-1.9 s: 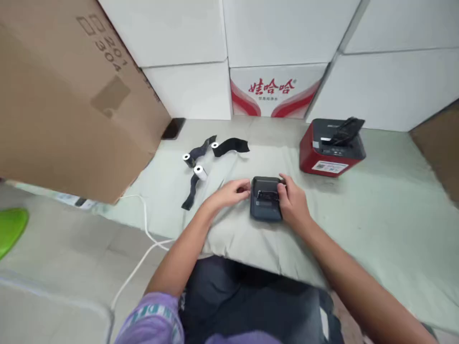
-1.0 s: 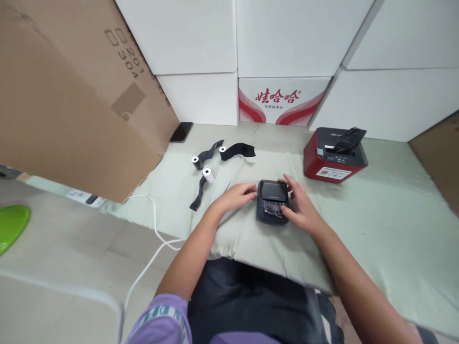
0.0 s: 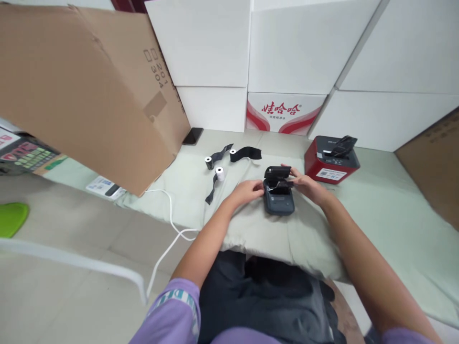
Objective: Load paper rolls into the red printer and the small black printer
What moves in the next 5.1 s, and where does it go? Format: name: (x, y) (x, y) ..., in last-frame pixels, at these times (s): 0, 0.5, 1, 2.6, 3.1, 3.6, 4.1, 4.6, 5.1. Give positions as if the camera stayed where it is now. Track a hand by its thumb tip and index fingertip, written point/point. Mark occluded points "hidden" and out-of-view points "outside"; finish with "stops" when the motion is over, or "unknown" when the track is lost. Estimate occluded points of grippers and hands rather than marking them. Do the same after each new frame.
paper roll with faded dark tail: (279, 186) (280, 188) (264, 152) (224, 168) (231, 166) stops
white paper roll with dark gray tail: (219, 175) (219, 175) (219, 175) (219, 175) (225, 178) (266, 158) (281, 182) (278, 187) (279, 187)
right hand: (290, 179)/(281, 184) (277, 191)/(275, 185) (265, 157)/(266, 146) (227, 173)/(223, 168) (232, 183)/(234, 180) (271, 157)/(268, 149) (280, 183)/(274, 178) (274, 185)/(271, 183) (282, 185)/(276, 184)

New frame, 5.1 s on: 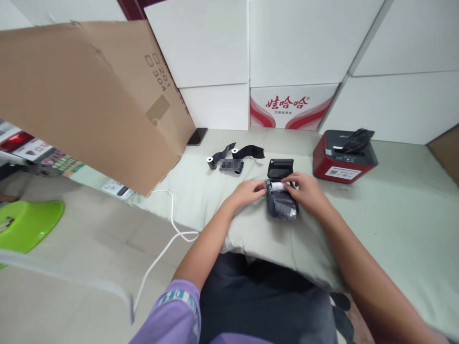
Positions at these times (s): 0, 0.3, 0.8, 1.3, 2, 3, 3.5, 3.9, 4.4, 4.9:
small black printer: (282, 196) (282, 197) (282, 196) (282, 198) (282, 196) (396, 217) stops
red printer: (344, 158) (344, 158) (344, 158) (344, 158) (344, 158) (344, 158) (331, 160) (294, 194) (289, 196) (288, 192)
white paper roll with black tail: hidden hidden hidden hidden hidden hidden hidden hidden (292, 180) (290, 191)
left hand: (265, 192)/(265, 194) (265, 192)/(265, 194) (275, 205)/(281, 193) (276, 189)/(278, 173) (272, 184)/(270, 170) (321, 164)/(316, 155) (320, 151)/(319, 143) (273, 193)/(276, 180) (272, 193)/(268, 171) (288, 183)/(297, 184)
right hand: (285, 185)/(279, 184) (287, 187)/(281, 187) (296, 170)/(293, 163) (289, 191)/(284, 178) (269, 210)/(290, 195) (406, 155)/(406, 156) (335, 165)/(335, 155) (295, 213)/(304, 189) (325, 161)/(312, 167) (320, 168)/(310, 170)

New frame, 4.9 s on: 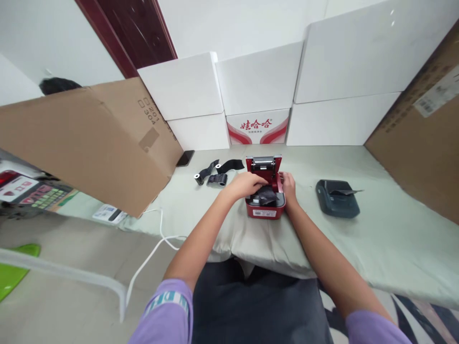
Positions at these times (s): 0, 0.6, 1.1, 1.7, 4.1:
white paper roll with black tail: (264, 192) (264, 192) (252, 175) (207, 186) (203, 191)
white paper roll with black tail: (222, 168) (222, 168) (222, 168) (222, 168) (264, 189)
left hand: (261, 185)/(268, 186) (263, 189)/(268, 190) (251, 180)/(257, 167) (203, 191)/(203, 186) (254, 191)/(261, 187)
right hand: (284, 171)/(279, 174) (284, 171)/(277, 175) (283, 171)/(277, 175) (282, 171)/(277, 175) (342, 163)/(321, 168)

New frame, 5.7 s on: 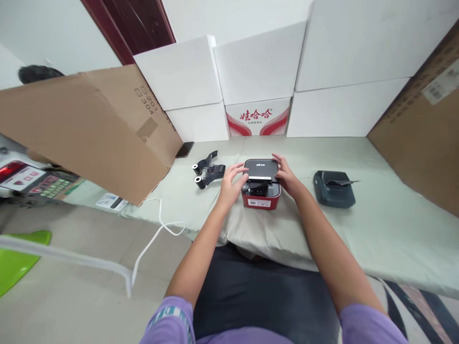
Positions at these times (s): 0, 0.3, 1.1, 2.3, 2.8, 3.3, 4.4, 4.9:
small black printer: (334, 188) (334, 188) (334, 188) (275, 181) (258, 179) stops
red printer: (261, 185) (261, 186) (291, 154) (303, 151) stops
left hand: (247, 176)/(249, 173) (249, 176)/(247, 166) (291, 170)/(271, 141) (273, 203)/(269, 171) (256, 197)/(251, 171) (257, 198)/(251, 173) (258, 197)/(251, 173) (247, 182)/(250, 175)
right hand: (275, 176)/(270, 159) (274, 177)/(271, 158) (296, 169)/(295, 141) (290, 179)/(291, 169) (273, 175)/(269, 173) (271, 178)/(269, 172) (274, 171)/(270, 173) (275, 162)/(270, 168)

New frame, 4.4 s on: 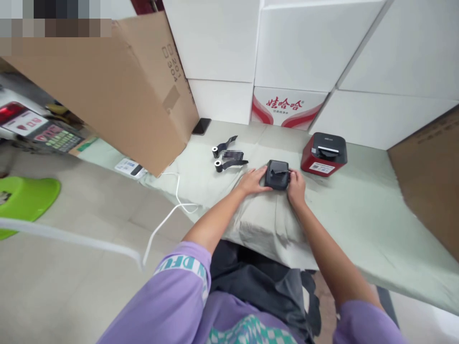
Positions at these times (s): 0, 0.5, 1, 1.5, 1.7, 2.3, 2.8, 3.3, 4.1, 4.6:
left hand: (271, 191)/(269, 167) (264, 175)/(267, 168) (265, 170)/(265, 172) (265, 169)/(265, 170) (264, 169)/(265, 171) (263, 173)/(265, 172) (264, 170)/(265, 173) stops
right hand: (293, 171)/(287, 171) (295, 162)/(288, 165) (292, 162)/(287, 165) stops

